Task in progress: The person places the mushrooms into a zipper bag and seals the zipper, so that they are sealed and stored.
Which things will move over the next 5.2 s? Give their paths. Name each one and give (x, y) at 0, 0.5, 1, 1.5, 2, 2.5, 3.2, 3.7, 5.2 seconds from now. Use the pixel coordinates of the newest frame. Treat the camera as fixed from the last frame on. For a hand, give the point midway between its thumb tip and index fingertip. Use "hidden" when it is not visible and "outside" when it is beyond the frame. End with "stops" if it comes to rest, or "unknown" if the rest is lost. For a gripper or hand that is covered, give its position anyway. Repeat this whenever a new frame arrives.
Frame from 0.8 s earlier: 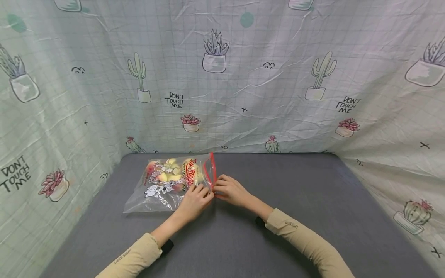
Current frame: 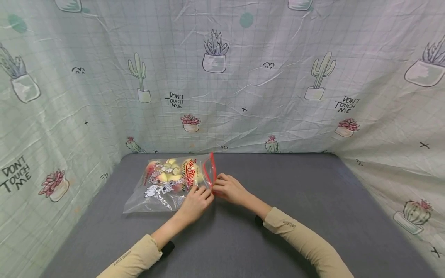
right hand: (210, 193) (210, 191) (209, 189) (209, 185) (208, 181) (208, 178) (208, 173) (208, 171) (211, 167)

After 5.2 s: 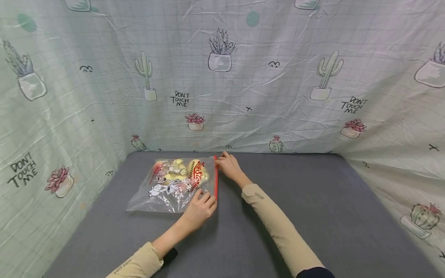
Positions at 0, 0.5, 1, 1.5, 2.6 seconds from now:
clear zipper bag with red seal, holding toy mushrooms: (178, 183) (180, 184) (184, 186) (185, 187) (188, 186)
left hand: (212, 203) (214, 207) (218, 210) (219, 212) (224, 208)
right hand: (215, 166) (217, 164) (222, 162) stops

